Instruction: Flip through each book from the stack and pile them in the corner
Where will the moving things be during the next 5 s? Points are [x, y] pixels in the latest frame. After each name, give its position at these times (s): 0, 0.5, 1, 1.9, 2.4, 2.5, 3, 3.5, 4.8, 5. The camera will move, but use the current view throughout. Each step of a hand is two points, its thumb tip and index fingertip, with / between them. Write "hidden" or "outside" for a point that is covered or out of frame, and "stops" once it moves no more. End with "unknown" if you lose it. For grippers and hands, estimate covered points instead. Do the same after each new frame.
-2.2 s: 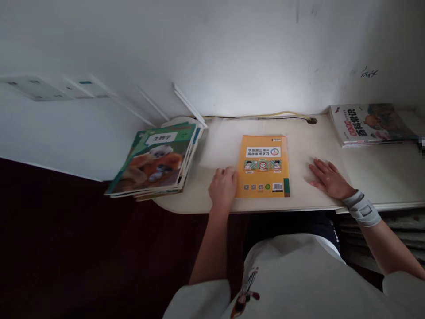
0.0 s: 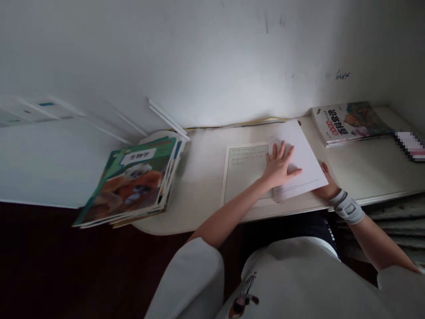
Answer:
orange workbook with clear plastic cover: [272, 168] [273, 170] [272, 170] [264, 174] [264, 173] [264, 174] [268, 173] stops
left hand: [302, 172]/[293, 147] [296, 174]/[293, 157] [293, 165]/[287, 145] [298, 193]/[304, 190] [299, 192]/[304, 190] [300, 192]/[304, 190] [310, 191]/[314, 185] [314, 196]/[318, 194] [294, 149]/[287, 138] [281, 145]/[276, 135]

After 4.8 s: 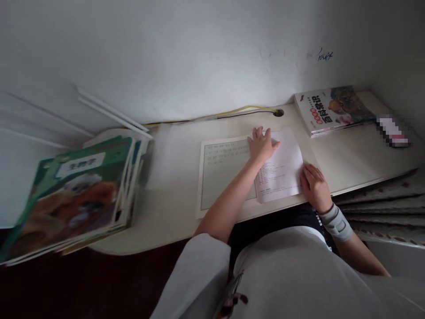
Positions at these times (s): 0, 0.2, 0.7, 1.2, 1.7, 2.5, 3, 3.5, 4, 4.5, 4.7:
orange workbook with clear plastic cover: [254, 171] [254, 169] [253, 170] [254, 168] [265, 168] [253, 170] [258, 168] stops
left hand: [277, 142]/[269, 130] [263, 139]/[256, 127] [217, 176]/[207, 164] [206, 176]/[198, 164] [213, 177]/[208, 166] [196, 186]/[197, 173] [197, 186]/[203, 176] [205, 175]/[198, 162] [207, 175]/[198, 164] [211, 176]/[201, 164] [213, 176]/[202, 164]
right hand: [302, 177]/[300, 170] [306, 179]/[304, 168] [272, 196]/[259, 183] [279, 188]/[270, 179] [291, 188]/[281, 177] [278, 190]/[268, 181] [306, 186]/[300, 167] [377, 136]/[386, 134] [290, 183]/[284, 166] [256, 168]/[255, 163] [257, 167]/[256, 160]

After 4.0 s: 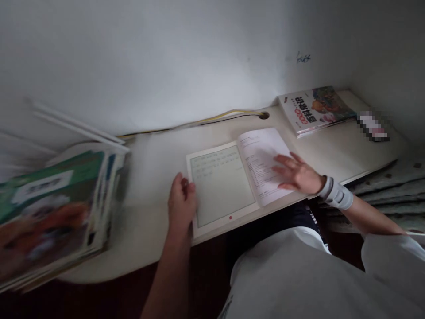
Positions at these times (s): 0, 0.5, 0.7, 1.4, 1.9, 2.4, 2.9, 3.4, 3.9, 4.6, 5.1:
orange workbook with clear plastic cover: [247, 174] [246, 176] [247, 175] [252, 172] [252, 171] [253, 169] [256, 170] [256, 168] [256, 169] [255, 170] [271, 154]
left hand: [192, 185]/[182, 174] [197, 185]/[186, 174] [200, 185]/[187, 174] [203, 186]/[195, 174] [203, 186]/[193, 174] [202, 186]/[195, 174] [204, 186]/[197, 174] [203, 185]/[195, 171] [213, 177]/[204, 165] [207, 165]/[208, 167] [246, 124]/[246, 140]
right hand: [280, 185]/[273, 168] [244, 173]/[243, 167] [245, 172]/[244, 165] [245, 132]/[248, 130] [250, 134]/[253, 133] [253, 188]/[247, 181] [266, 190]/[258, 179] [255, 178]/[253, 158] [255, 177]/[253, 159] [254, 177]/[252, 159] [279, 127]/[260, 133]

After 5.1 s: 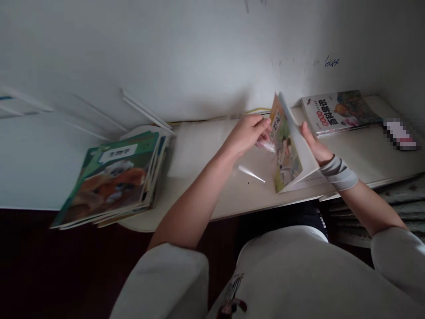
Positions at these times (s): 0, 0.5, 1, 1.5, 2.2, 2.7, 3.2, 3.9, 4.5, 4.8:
orange workbook with clear plastic cover: [290, 149] [296, 156] [293, 159] [293, 160] [294, 159] [290, 159] [282, 158] [289, 160] [279, 163] [278, 164]
left hand: [272, 117]/[270, 132] [223, 159]/[219, 145] [266, 159]/[266, 148] [266, 161]/[268, 149] [266, 161]/[268, 151] [259, 150]/[268, 158] [265, 151]/[263, 157] [263, 153]/[254, 143] [250, 170]/[230, 156] [249, 169]/[231, 157]
right hand: [301, 123]/[282, 128] [308, 149]/[303, 146] [270, 168]/[267, 153] [281, 170]/[278, 151] [306, 155]/[312, 145] [278, 165]/[270, 148] [258, 149]/[259, 130] [263, 156]/[260, 137] [248, 162]/[248, 148] [246, 167]/[245, 152]

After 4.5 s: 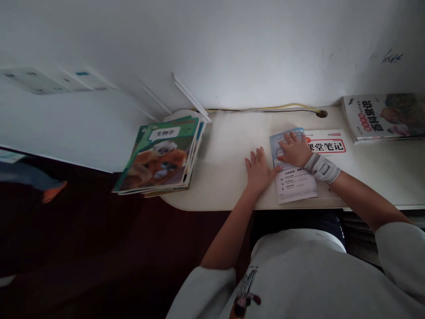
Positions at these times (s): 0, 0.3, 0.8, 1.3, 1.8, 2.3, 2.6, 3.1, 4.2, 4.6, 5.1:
left hand: [279, 165]/[261, 149] [278, 165]/[262, 150] [274, 165]/[263, 149] [276, 165]/[264, 150] [271, 165]/[264, 151] [267, 166]/[270, 158] [269, 167]/[271, 159] [268, 166]/[272, 159] [268, 164]/[272, 157] [266, 166]/[270, 159] [307, 194]/[306, 177]
right hand: [278, 157]/[279, 144] [277, 163]/[276, 147] [292, 201]/[281, 189] [287, 194]/[285, 188] [289, 196]/[285, 191] [287, 196]/[282, 192] [286, 178]/[279, 169] [284, 145]/[286, 128] [283, 154]/[286, 135] [282, 158]/[283, 141] [284, 143]/[285, 132]

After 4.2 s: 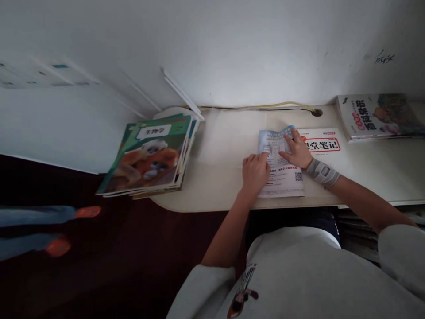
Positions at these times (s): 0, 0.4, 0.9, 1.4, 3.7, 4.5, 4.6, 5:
orange workbook with clear plastic cover: [301, 161] [299, 162] [300, 162] [298, 163] [323, 155] [323, 160] [323, 159] [314, 175]
left hand: [264, 164]/[268, 156] [262, 165]/[266, 158] [303, 192]/[301, 176] [298, 197]/[303, 183] [332, 127]/[324, 112] [311, 140]/[303, 128] [309, 137]/[301, 126] [289, 149]/[278, 150]
right hand: [279, 153]/[281, 134] [277, 157]/[279, 140] [279, 142]/[280, 131] [276, 138]/[281, 128] [307, 195]/[311, 193] [341, 163]/[348, 143] [344, 160]/[357, 140] [338, 163]/[343, 149]

